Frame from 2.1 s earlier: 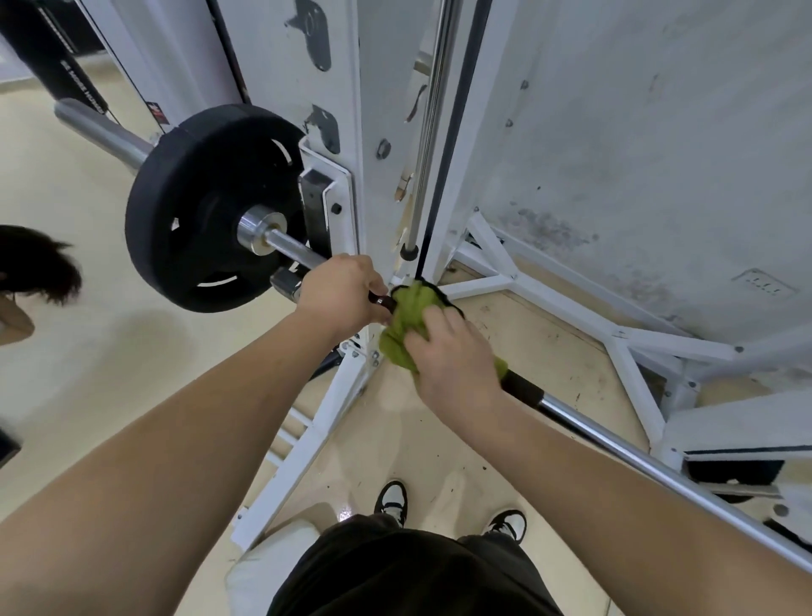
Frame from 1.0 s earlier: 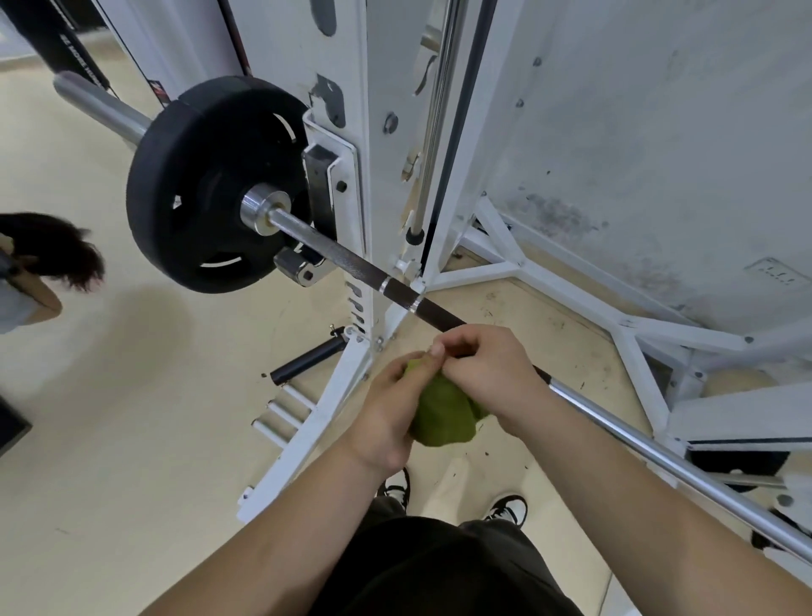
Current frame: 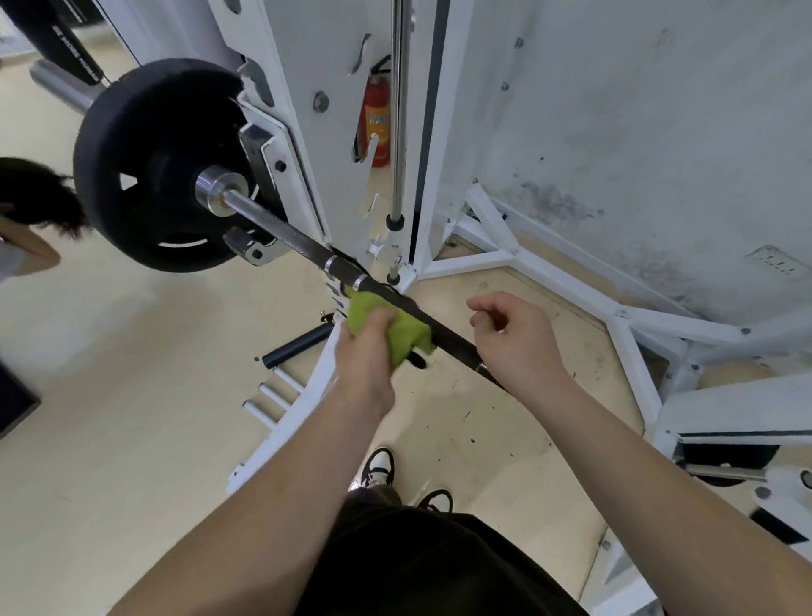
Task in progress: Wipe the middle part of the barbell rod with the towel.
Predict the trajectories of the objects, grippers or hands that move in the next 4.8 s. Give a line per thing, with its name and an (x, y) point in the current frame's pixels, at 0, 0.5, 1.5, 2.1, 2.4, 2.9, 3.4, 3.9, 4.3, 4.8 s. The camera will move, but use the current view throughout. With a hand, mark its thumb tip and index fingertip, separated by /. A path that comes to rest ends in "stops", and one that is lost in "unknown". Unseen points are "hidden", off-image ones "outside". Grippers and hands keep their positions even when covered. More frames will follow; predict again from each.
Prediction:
green and gray towel: (391, 325) (414, 334) (345, 256) (312, 253) (340, 272) (262, 233) (257, 196) (263, 209) (288, 216) (334, 232)
left hand: (407, 325)/(397, 321) (408, 333)/(421, 339) (338, 274)/(327, 244) (295, 270)/(295, 241) (305, 281)/(307, 259) (252, 245)/(247, 224) (257, 212)/(237, 199) (235, 237)/(234, 214) (280, 251)/(276, 233) (362, 266)/(351, 246)
right hand: (482, 315)/(465, 303) (487, 314)/(473, 301) (375, 267)/(367, 270) (391, 267)/(381, 271) (378, 249)/(371, 242) (341, 233)/(334, 235) (310, 250)/(315, 256) (312, 249)/(316, 256) (351, 247)/(329, 235) (403, 254)/(387, 244)

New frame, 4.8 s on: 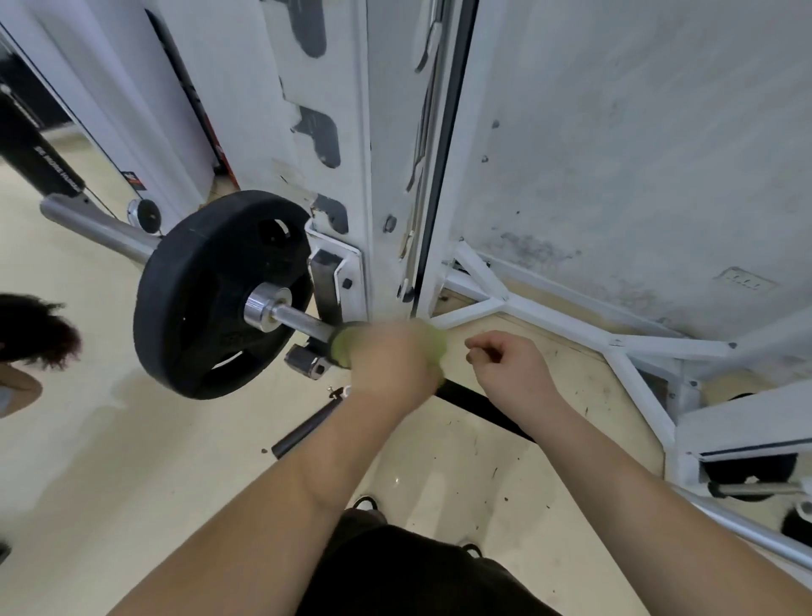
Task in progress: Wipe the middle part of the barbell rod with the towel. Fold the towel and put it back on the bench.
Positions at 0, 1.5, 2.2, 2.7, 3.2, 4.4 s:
green and gray towel: (403, 338) (581, 563) outside outside outside outside
left hand: (438, 369)/(423, 350) (615, 596)/(592, 543) outside outside outside outside
right hand: (479, 352)/(461, 344) (636, 593)/(615, 558) outside outside outside outside

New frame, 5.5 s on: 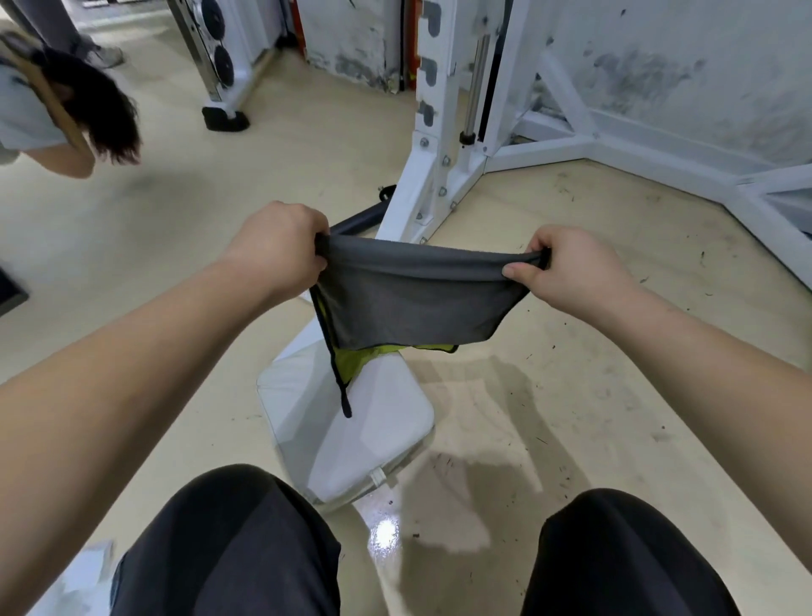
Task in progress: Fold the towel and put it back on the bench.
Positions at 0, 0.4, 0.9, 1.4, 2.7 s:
green and gray towel: (416, 295) (398, 306) (338, 377) (356, 417) (382, 404)
left hand: (318, 257)/(317, 249) (278, 276)/(280, 277) (238, 330)/(243, 324) (286, 401)/(270, 386) (382, 372)/(372, 353)
right hand: (508, 264)/(534, 267) (505, 306)/(514, 288) (424, 298)/(414, 287) (429, 388)/(410, 379) (434, 375)/(424, 374)

